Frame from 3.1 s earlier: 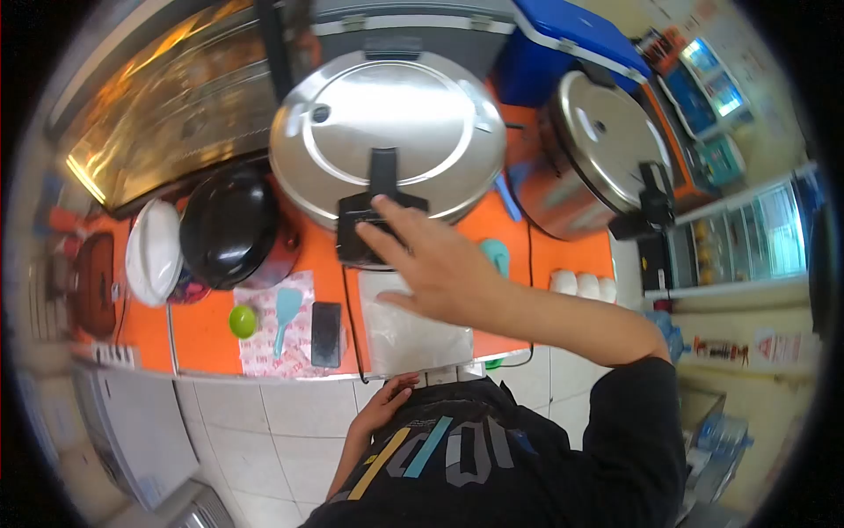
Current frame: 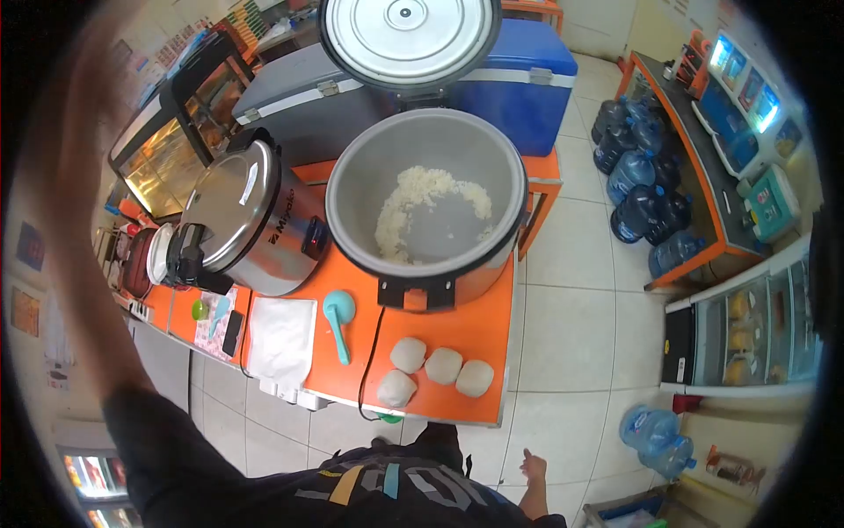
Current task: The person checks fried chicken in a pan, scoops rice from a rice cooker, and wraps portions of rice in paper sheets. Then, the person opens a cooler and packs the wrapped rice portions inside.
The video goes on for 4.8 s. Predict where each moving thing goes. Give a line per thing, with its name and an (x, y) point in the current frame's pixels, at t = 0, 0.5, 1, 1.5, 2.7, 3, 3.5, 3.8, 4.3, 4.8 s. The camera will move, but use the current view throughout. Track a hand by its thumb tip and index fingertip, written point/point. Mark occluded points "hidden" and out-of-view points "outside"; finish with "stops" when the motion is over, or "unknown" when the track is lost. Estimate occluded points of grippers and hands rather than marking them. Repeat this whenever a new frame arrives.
left hand: (112, 79)/(108, 43) outside outside outside unknown
right hand: (523, 451)/(524, 452) outside outside unknown

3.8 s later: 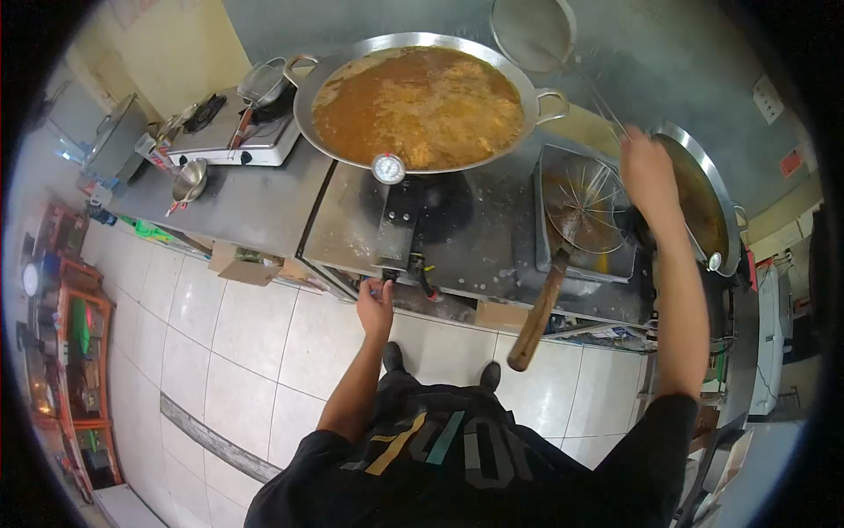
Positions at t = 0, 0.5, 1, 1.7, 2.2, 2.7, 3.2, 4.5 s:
round metal mesh strainer: (535, 32) (500, 122) (466, 105) (492, 83) (451, 137) (428, 102) (443, 72) (462, 107)
dial probe thermometer: (388, 169) (390, 169) (396, 163) (316, 167) (304, 191) (342, 214) (380, 176) (385, 166)
left hand: (386, 278)/(380, 284) (387, 195)/(391, 170) (378, 176)/(397, 154) (301, 186)/(314, 138) (294, 209)/(299, 162) (338, 229)/(337, 186) (379, 190)/(382, 149) (388, 280)/(395, 251)
right hand: (627, 141)/(630, 138) (532, 152)/(540, 165) (501, 126)/(503, 137) (562, 127)/(566, 125) (478, 144)/(485, 157) (479, 112)/(481, 122) (516, 86)/(516, 85) (474, 112)/(478, 123)

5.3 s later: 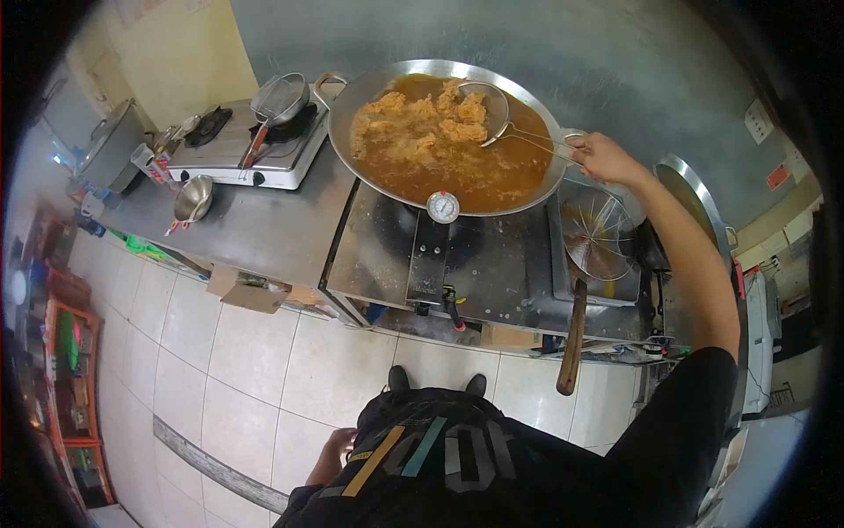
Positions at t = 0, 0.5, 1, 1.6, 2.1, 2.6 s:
round metal mesh strainer: (480, 115) (510, 114) (509, 82) (493, 118) (636, 226) hidden
left hand: (356, 428)/(359, 426) (354, 393)/(354, 392) (346, 397)/(347, 404) (348, 390)/(349, 395) (387, 458)/(384, 458) outside
right hand: (571, 149)/(565, 150) (638, 146)/(621, 129) (617, 163)/(611, 147) (585, 184)/(574, 188) (625, 330)/(628, 317) (489, 342)/(490, 330)

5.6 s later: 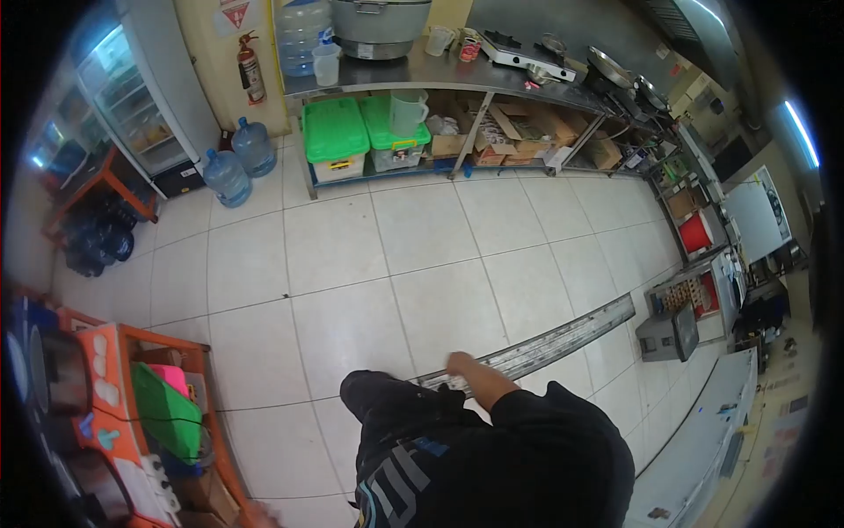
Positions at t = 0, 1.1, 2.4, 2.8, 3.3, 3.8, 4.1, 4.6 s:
teal round rice scoop: (107, 437) (96, 447) (50, 388) (51, 395) (48, 387) (58, 404) (49, 396) (56, 390)
left hand: (259, 504)/(257, 496) (148, 490)/(148, 489) (53, 369)/(58, 357) stops
right hand: (444, 365)/(448, 365) (109, 441)/(102, 432) (53, 372)/(54, 372) (53, 378)/(55, 377) (54, 374)/(55, 372) (64, 391)/(65, 388) (54, 379)/(56, 373) (61, 376)/(62, 372)

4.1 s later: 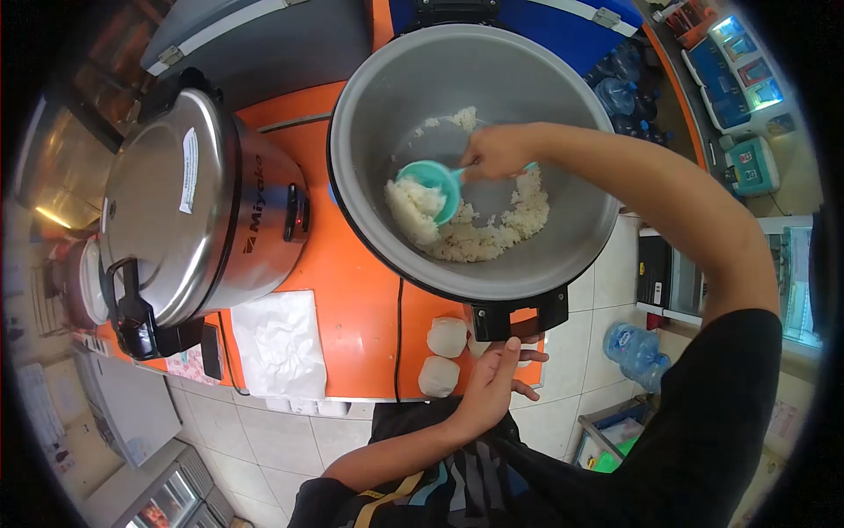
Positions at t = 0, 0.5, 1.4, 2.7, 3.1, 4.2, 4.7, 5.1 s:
teal round rice scoop: (430, 191) (450, 230) (447, 230) (513, 205) (474, 224) (465, 246) (456, 221) (468, 246)
molded portion of white rice: hidden hidden (441, 236) (520, 224) (473, 242) (467, 266) (450, 231) (465, 264)
right hand: (476, 182)/(490, 187) (482, 207)/(489, 199) (485, 217)/(504, 213) (524, 177)/(522, 171) (499, 198)/(487, 195) (507, 229)/(512, 225) (491, 192)/(491, 199) (521, 229)/(525, 224)

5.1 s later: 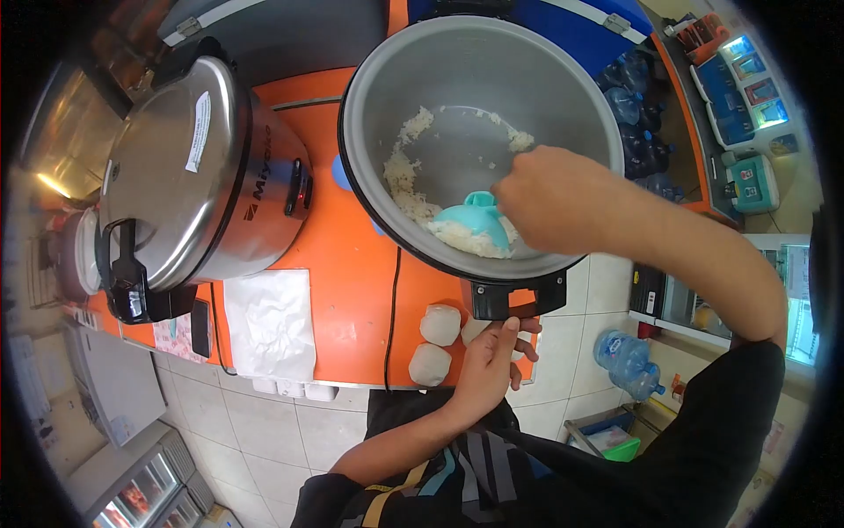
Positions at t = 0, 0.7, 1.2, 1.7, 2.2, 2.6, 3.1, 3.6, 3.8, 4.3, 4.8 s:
teal round rice scoop: (472, 222) (481, 224) (465, 230) (469, 218) (455, 230) (458, 170) (503, 99) (279, 302) (265, 324) (248, 340) (285, 315)
molded portion of white rice: (468, 239) (482, 242) (468, 239) (469, 227) (460, 194) (453, 169) (499, 94) (274, 299) (265, 320) (257, 329) (250, 337)
left hand: (513, 317)/(533, 323) (508, 317)/(531, 329) (511, 318)/(536, 328) (510, 317)/(533, 326) (510, 317)/(536, 327) (511, 317)/(536, 326) (352, 369)/(357, 365) (264, 359)/(249, 338) (264, 363)/(244, 339) (264, 368)/(235, 341) (260, 376)/(237, 352)
right hand: (526, 207)/(529, 204) (523, 195)/(530, 199) (514, 228)/(514, 219) (520, 186)/(511, 187) (514, 239)/(504, 221) (509, 158)/(515, 182) (553, 125)/(550, 152) (305, 337)/(320, 350) (285, 342)/(289, 343) (267, 353)/(257, 335) (302, 345)/(298, 326)

